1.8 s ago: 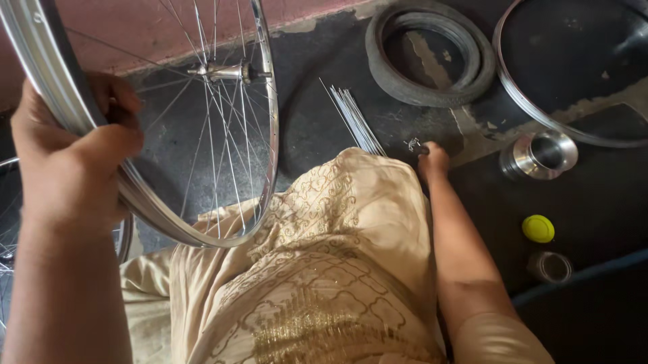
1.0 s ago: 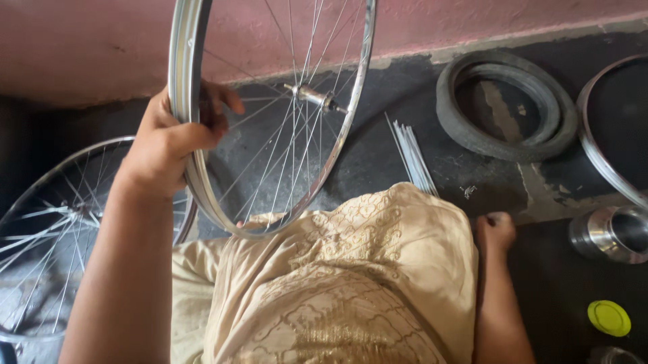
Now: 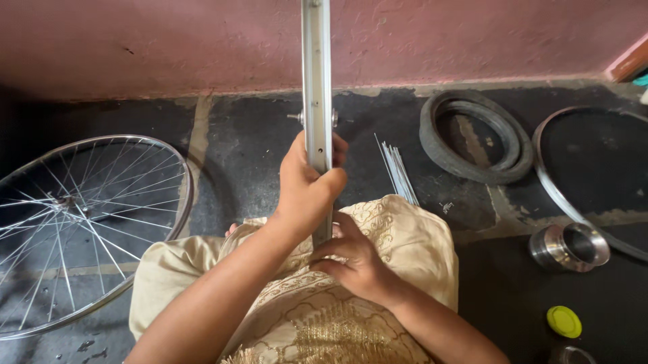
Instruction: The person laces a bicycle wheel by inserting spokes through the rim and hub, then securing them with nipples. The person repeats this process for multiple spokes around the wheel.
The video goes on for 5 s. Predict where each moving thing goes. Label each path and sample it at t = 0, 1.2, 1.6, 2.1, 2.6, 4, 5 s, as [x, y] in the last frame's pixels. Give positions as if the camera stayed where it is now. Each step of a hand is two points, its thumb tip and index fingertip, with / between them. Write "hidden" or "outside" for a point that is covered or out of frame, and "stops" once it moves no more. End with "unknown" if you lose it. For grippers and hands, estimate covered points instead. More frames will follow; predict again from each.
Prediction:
partly laced bicycle wheel: [318, 117] [308, 123] stops
small metal spoke nipple: hidden [322, 263] [334, 230] [353, 176] [345, 173] [332, 171] [328, 181]
left hand: [339, 173]/[338, 145] [342, 171]/[346, 162] [337, 169]/[345, 164] [341, 167]/[347, 166] [343, 170]/[349, 166] [361, 209]/[343, 153] [362, 210]/[342, 156]
right hand: [313, 270]/[314, 260] [324, 271]/[325, 261] [375, 233]/[372, 227] [359, 177]/[362, 170] [349, 175]/[349, 169] [338, 184]/[334, 172] [332, 182]/[336, 176]

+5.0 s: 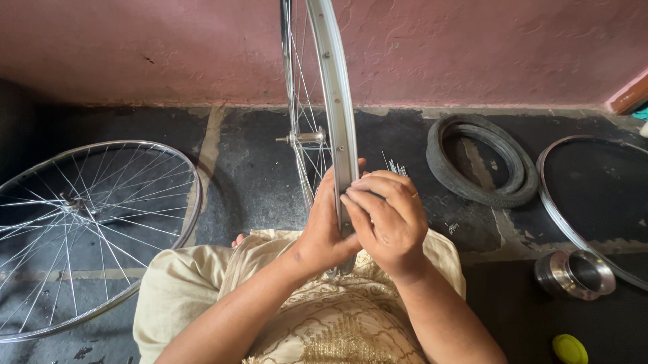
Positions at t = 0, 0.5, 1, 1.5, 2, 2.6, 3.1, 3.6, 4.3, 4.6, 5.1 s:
partly laced bicycle wheel: [320, 136] [321, 137] [323, 136] [323, 136] [324, 136] [328, 136] [328, 136] [324, 132] [296, 123] [292, 123] [280, 128]
small metal spoke nipple: [343, 193] [346, 196] [346, 193] [347, 196] [349, 195] [353, 194] [351, 199] [328, 185] hidden hidden hidden
left hand: [374, 224]/[357, 169] [375, 226]/[358, 173] [376, 228]/[359, 174] [377, 225]/[361, 172] [377, 227]/[362, 172] [377, 230]/[365, 174] [376, 231]/[364, 176] [339, 225]/[345, 156] [274, 241]/[265, 203] [262, 201]/[217, 147] [223, 216]/[183, 146]
right hand: [347, 194]/[352, 188] [353, 201]/[354, 191] [354, 200]/[352, 193] [350, 198]/[356, 192] [351, 196]/[356, 191] [360, 204]/[358, 196] [353, 201]/[358, 194] [354, 203]/[368, 184] [407, 209]/[412, 202] [420, 215]/[423, 214] [430, 215]/[428, 219]

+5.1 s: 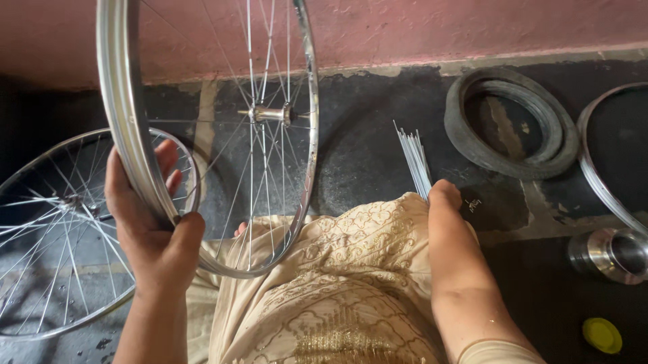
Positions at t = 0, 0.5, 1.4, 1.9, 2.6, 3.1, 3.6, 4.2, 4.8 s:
partly laced bicycle wheel: [243, 113] [254, 121] [270, 100] [278, 91] [273, 92] stops
single steel spoke: hidden hidden [360, 93] [363, 104] [362, 111] stops
left hand: [188, 222]/[121, 151] [203, 243]/[143, 172] [182, 205]/[125, 120] [182, 191]/[124, 95] [183, 196]/[122, 102] [184, 196]/[122, 100] [181, 197]/[121, 101] [160, 192]/[95, 105] [164, 195]/[101, 107]
right hand: [443, 184]/[441, 188] [446, 182]/[443, 184] [405, 132]/[398, 124] [405, 136]/[398, 127] [424, 135]/[413, 124] stops

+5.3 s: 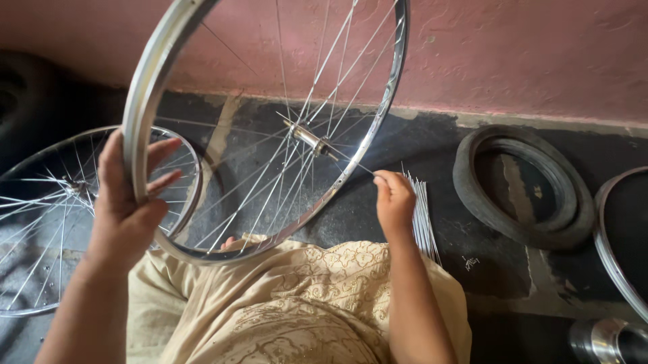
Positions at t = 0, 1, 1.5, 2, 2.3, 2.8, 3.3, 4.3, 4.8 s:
partly laced bicycle wheel: [286, 127] [281, 139] [280, 137] [276, 135] [274, 138] [273, 137] [266, 137] [266, 156] [255, 153]
single steel spoke: [330, 148] [258, 126] [254, 128] [233, 121] [231, 108] [251, 89] [234, 98] [228, 161] [228, 132]
left hand: [159, 207]/[127, 127] [222, 124]/[232, 120] [224, 112]/[237, 114] [176, 92]/[190, 92] [203, 58]/[192, 47] [242, 37]/[251, 32] [192, 70]/[217, 46] [199, 229]/[203, 186] [190, 247]/[196, 203]
right hand: [379, 177]/[377, 172] [309, 150]/[315, 133] [305, 148]/[333, 128] [298, 148]/[323, 129] [296, 152]/[311, 139] [294, 152]/[310, 138] [290, 152]/[304, 135] [249, 163]/[248, 155] [294, 161]/[290, 142]

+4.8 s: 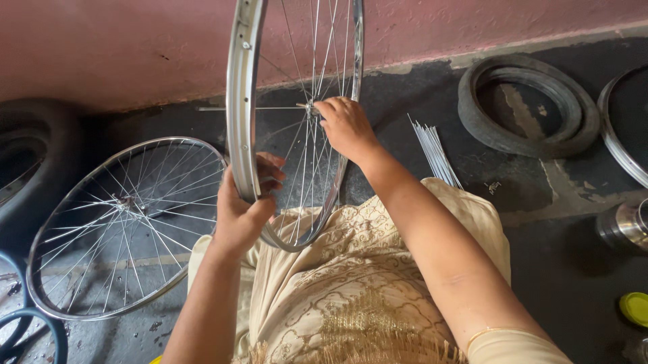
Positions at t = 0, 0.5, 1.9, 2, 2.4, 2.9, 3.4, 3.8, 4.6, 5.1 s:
partly laced bicycle wheel: [304, 106] [309, 106] [320, 108] [317, 108] [314, 94] [329, 81] [332, 82] [332, 95] [331, 106] [332, 106]
single steel spoke: [259, 108] [281, 105] hidden hidden hidden hidden hidden hidden hidden hidden
left hand: [269, 198]/[265, 160] [270, 199]/[262, 154] [293, 203]/[290, 178] [294, 199]/[288, 168] [274, 138]/[266, 109] [288, 124]/[289, 112] [293, 132]/[286, 122] [354, 152]/[349, 146] [363, 159]/[367, 157] [360, 142]/[369, 143]
right hand: [322, 121]/[316, 104] [307, 109]/[306, 106] [294, 160]/[293, 145] [304, 150]/[297, 131] [434, 168]/[432, 156] [489, 180]/[495, 172] [490, 176]/[493, 173] [399, 223]/[397, 215] [353, 256]/[352, 248] [384, 229]/[385, 227]

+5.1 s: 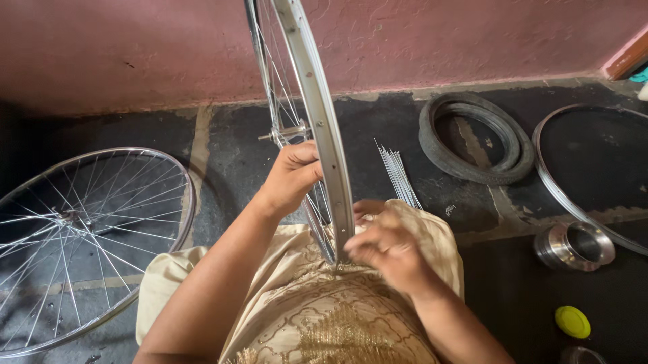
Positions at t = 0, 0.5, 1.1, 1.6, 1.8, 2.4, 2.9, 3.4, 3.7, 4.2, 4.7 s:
partly laced bicycle wheel: [304, 130] [298, 133] [298, 132] [299, 131] [297, 131] [296, 131] [297, 131] [298, 130] [297, 130] [296, 128] [299, 118]
left hand: [329, 166]/[337, 167] [324, 167]/[332, 163] [322, 163]/[331, 157] [325, 168]/[334, 159] [327, 165]/[338, 157] [325, 164]/[338, 163] [326, 163]/[337, 165] [322, 168]/[334, 162] [325, 166]/[336, 168] [323, 167]/[335, 165] [304, 155]/[299, 120]
right hand: [350, 249]/[351, 247] [342, 175]/[342, 166] [335, 175]/[331, 167] [335, 181]/[330, 169] [336, 182]/[330, 170] [335, 209]/[341, 178] [322, 235]/[350, 195] [322, 236]/[351, 195] [321, 235]/[350, 195] [318, 234]/[347, 194] [298, 215]/[327, 164]

